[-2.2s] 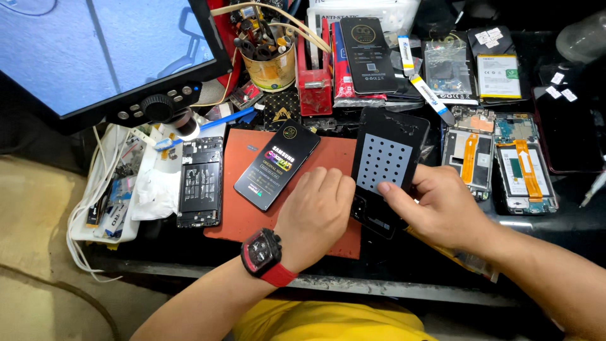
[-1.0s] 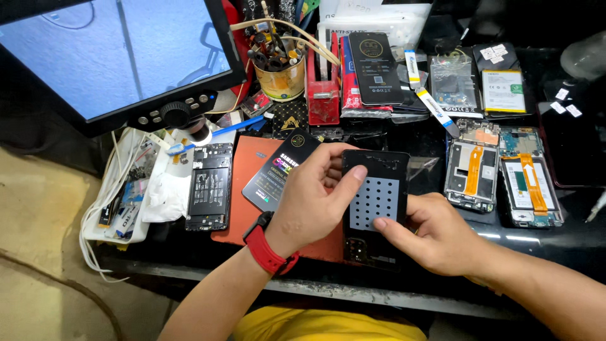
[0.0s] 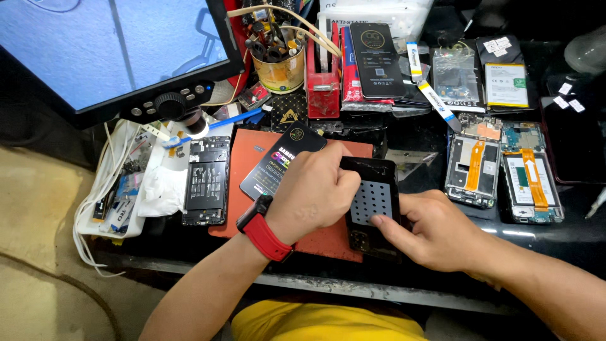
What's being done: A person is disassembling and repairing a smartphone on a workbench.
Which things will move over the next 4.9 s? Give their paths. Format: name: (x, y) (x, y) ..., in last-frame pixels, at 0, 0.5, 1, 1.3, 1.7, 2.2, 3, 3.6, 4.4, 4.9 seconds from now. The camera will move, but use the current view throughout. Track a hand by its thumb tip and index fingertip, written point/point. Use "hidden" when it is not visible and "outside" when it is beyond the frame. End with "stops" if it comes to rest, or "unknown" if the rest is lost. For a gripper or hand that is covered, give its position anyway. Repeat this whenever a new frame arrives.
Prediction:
left hand: (338, 171)/(348, 171) (349, 157)/(346, 158) (332, 142)/(326, 149) (317, 157)/(320, 165) (343, 154)/(340, 165) (315, 148)/(317, 156) (327, 188)/(335, 181) (337, 187)/(328, 192) (334, 182)/(329, 187) (341, 177)/(331, 186)
right hand: (384, 216)/(393, 232) (388, 205)/(393, 223) (391, 210)/(396, 225) (379, 207)/(378, 221) (387, 215)/(387, 226) (391, 211)/(392, 224) (386, 231)/(394, 239) (387, 241)/(407, 244) (384, 233)/(390, 230) (385, 228)/(399, 229)

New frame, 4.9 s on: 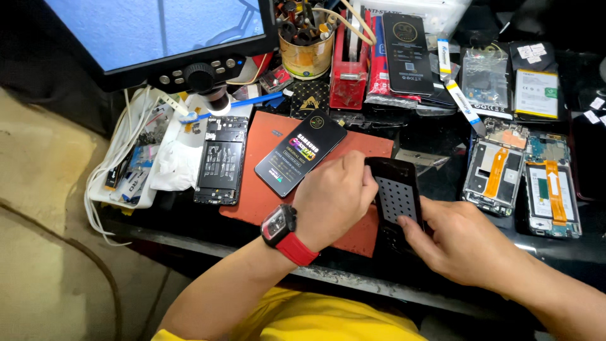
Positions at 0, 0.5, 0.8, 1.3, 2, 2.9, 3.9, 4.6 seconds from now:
black phone back cover with dotted gray pad: (397, 204) (402, 202) (401, 203) (405, 202) (412, 200) (409, 200) (435, 130) (416, 144)
left hand: (364, 170)/(354, 177) (359, 166)/(356, 173) (368, 168)/(362, 175) (352, 139)/(343, 152) (351, 165)/(340, 185) (358, 162)/(355, 173) (338, 222)/(322, 228) (312, 184)/(309, 197)
right hand: (403, 226)/(417, 228) (407, 219)/(424, 225) (405, 223)/(426, 231) (412, 218)/(436, 229) (416, 214)/(404, 213) (412, 214)/(402, 213) (444, 143)/(445, 119) (430, 156)/(433, 126)

